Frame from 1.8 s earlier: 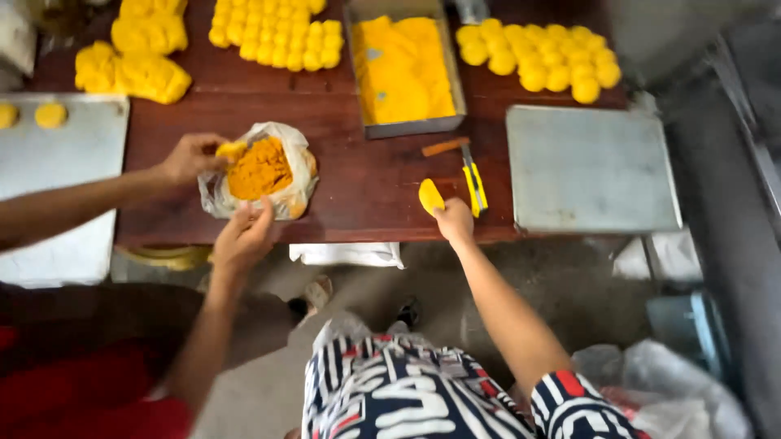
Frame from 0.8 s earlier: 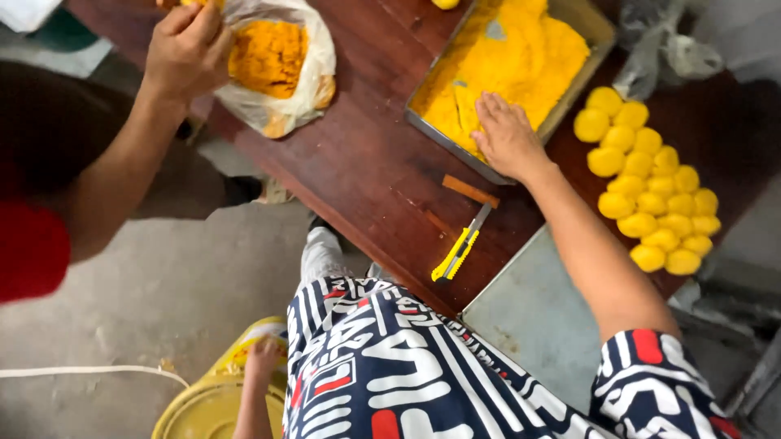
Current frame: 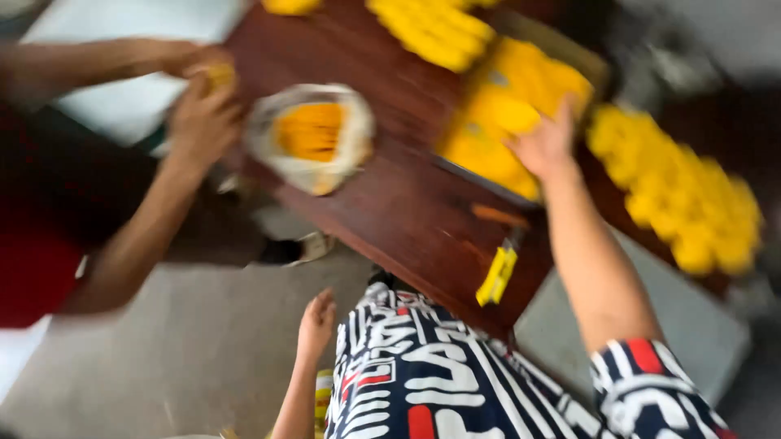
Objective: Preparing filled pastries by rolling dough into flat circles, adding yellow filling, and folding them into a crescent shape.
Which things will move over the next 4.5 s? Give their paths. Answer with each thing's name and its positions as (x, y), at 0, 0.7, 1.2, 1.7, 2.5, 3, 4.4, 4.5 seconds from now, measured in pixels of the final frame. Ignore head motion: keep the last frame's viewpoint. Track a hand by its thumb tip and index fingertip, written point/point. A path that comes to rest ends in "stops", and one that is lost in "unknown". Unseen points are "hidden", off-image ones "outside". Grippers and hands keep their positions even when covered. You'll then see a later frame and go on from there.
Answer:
yellow half-moon dough piece: (516, 117) (548, 198) (620, 279) (610, 266) stops
left hand: (332, 307)/(330, 292) (529, 175)/(530, 180) (612, 253)/(605, 248) (616, 243)/(610, 235) (562, 132)/(558, 94) (514, 178)/(528, 152) (616, 156)/(621, 147) (615, 161)/(624, 150)
right hand: (571, 98)/(521, 95) (607, 199)/(550, 179) (663, 289)/(622, 263) (615, 275)/(607, 270) (542, 226)/(547, 213) (561, 272)/(563, 260) (577, 322)/(576, 311) (568, 320)/(568, 309)

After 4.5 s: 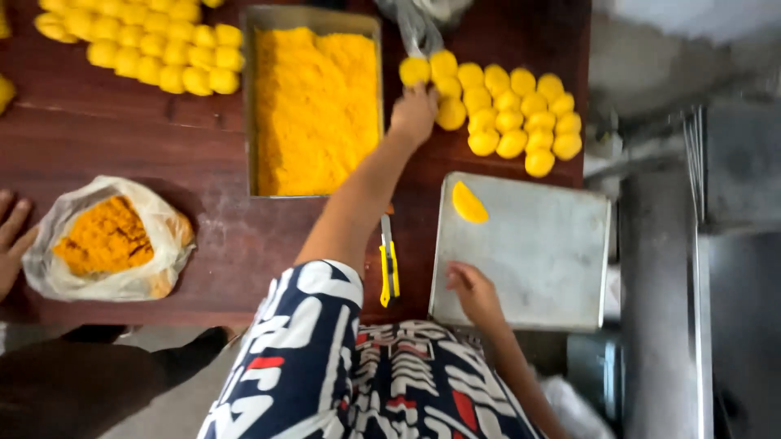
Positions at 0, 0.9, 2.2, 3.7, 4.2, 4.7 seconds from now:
round yellow dough piece: hidden (338, 376) (347, 239) hidden hidden (346, 225)
left hand: (427, 108)/(430, 94) (329, 372)/(315, 356) (355, 257)/(353, 232) (242, 388)/(202, 390) (227, 409)/(187, 411) (291, 384)/(261, 378)
right hand: (452, 278)/(449, 266) (350, 193)/(348, 174) (399, 213)/(404, 191) unknown

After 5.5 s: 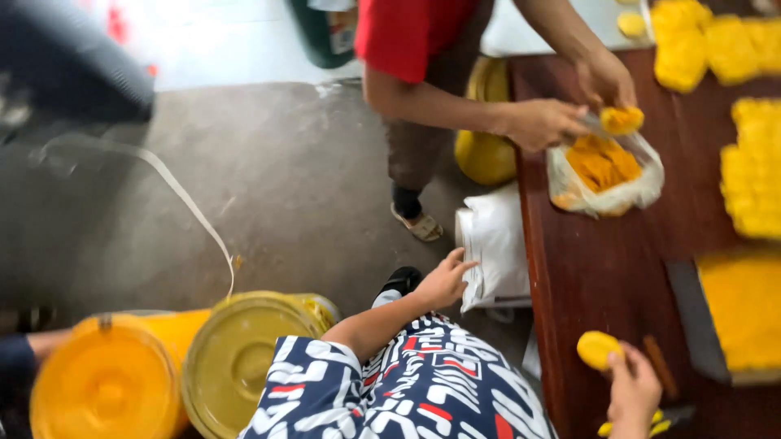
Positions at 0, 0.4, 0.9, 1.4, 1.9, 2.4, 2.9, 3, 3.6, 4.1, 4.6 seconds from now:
round yellow dough piece: (599, 350) (543, 230) (617, 346) (610, 351) (629, 356) (620, 355) (607, 348) (606, 350) (615, 351) (628, 352) (617, 359)
left hand: (466, 287)/(477, 265) (387, 228)/(393, 206) (456, 293)/(471, 274) (416, 297)/(421, 275) (455, 261)/(464, 246) (424, 241)/(429, 228) (433, 248)/(436, 234) (433, 251)/(436, 238) (443, 244)/(453, 237) (572, 311)/(616, 312) (570, 366)/(613, 363)
right hand: (614, 358)/(623, 347) (557, 236)/(571, 230) (621, 358)/(636, 356) (611, 351)/(640, 361) (634, 360)/(648, 362) (664, 351)/(692, 360) (643, 311)/(671, 321) (651, 312)/(680, 323) (666, 316)/(692, 329) (634, 375)/(679, 375) (573, 369)/(616, 372)

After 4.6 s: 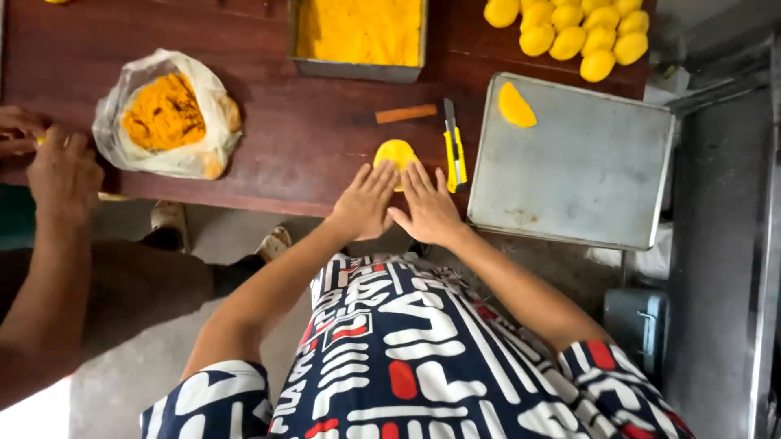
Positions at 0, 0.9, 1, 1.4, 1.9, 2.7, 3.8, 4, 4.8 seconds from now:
yellow utility knife: (454, 151) (454, 151) (454, 151) (454, 151) (454, 151) (460, 145) (454, 168) (420, 169) (403, 160)
left hand: (392, 215)/(395, 173) (353, 184)/(339, 144) (351, 182)/(334, 142) (335, 174)/(313, 136) (337, 170)/(315, 132) (418, 184)/(402, 139) (411, 208)/(398, 162) (398, 203)/(393, 162) (380, 180)/(377, 145)
right hand: (394, 215)/(404, 173) (367, 188)/(393, 145) (366, 181)/(395, 140) (344, 173)/(371, 132) (350, 196)/(370, 151) (459, 159)/(466, 146) (445, 193)/(469, 160) (410, 206)/(428, 165) (388, 190)/(406, 152)

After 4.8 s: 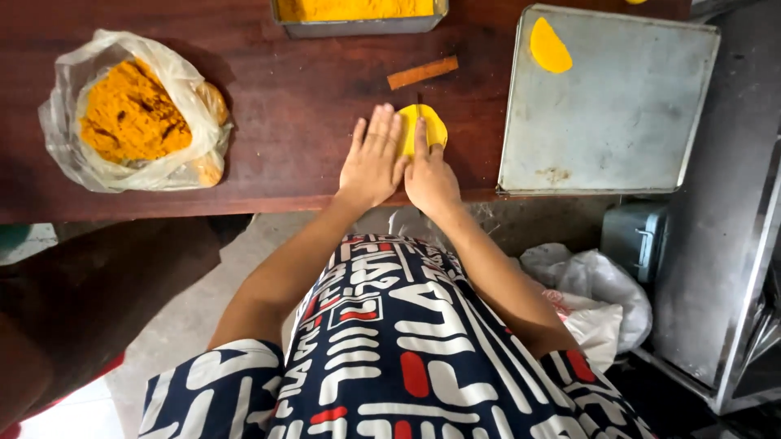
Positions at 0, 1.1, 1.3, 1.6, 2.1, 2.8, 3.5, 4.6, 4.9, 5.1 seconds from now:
round yellow dough piece: (421, 132) (541, 178) hidden hidden hidden hidden hidden hidden hidden hidden
yellow half-moon dough piece: hidden hidden (422, 147) (415, 152) outside outside (349, 94) (534, 119) (523, 117) (529, 122)
yellow half-moon dough piece: hidden hidden (397, 150) (314, 127) (266, 176) (261, 186) (315, 177) (512, 99) (501, 100) (493, 101)
yellow utility knife: (420, 124) (476, 107) stops
left hand: (401, 156)/(392, 114) (538, 169)/(545, 147) (410, 146)/(408, 135) (306, 127)/(297, 120) (257, 177)/(250, 172) (255, 191)/(248, 183) (315, 148)/(308, 140) (529, 109)/(511, 101) (522, 102)/(503, 98) (525, 101)/(504, 91)
right hand: (411, 166)/(428, 119) (563, 168)/(574, 141) (446, 143)/(450, 126) (419, 142)/(420, 129) outside outside (402, 29)/(313, 27) (559, 121)/(535, 116) (541, 123)/(536, 116) (542, 124)/(551, 113)

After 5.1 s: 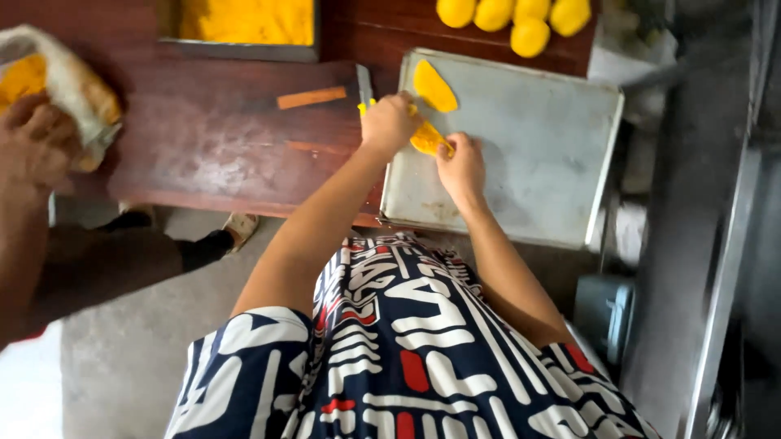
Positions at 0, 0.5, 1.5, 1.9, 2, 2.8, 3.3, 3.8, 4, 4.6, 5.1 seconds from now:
yellow half-moon dough piece: (368, 106) (326, 99) outside outside outside outside (308, 109) (411, 190) (424, 192) stops
left hand: (419, 116)/(404, 106) (292, 62)/(309, 55) (161, 128)/(168, 121) (164, 138)/(161, 127) (169, 144)/(165, 132) (189, 158)/(181, 143) (293, 96)/(318, 107) (400, 175)/(399, 172) (413, 179)/(407, 170) (379, 179)/(378, 148) (214, 182)/(206, 162)
right hand: (441, 141)/(453, 133) (344, 119)/(336, 102) outside outside outside outside (351, 82)/(303, 83) (445, 183)/(414, 176) (448, 193)/(438, 187) (463, 129)/(481, 117) (442, 24)/(452, 1)

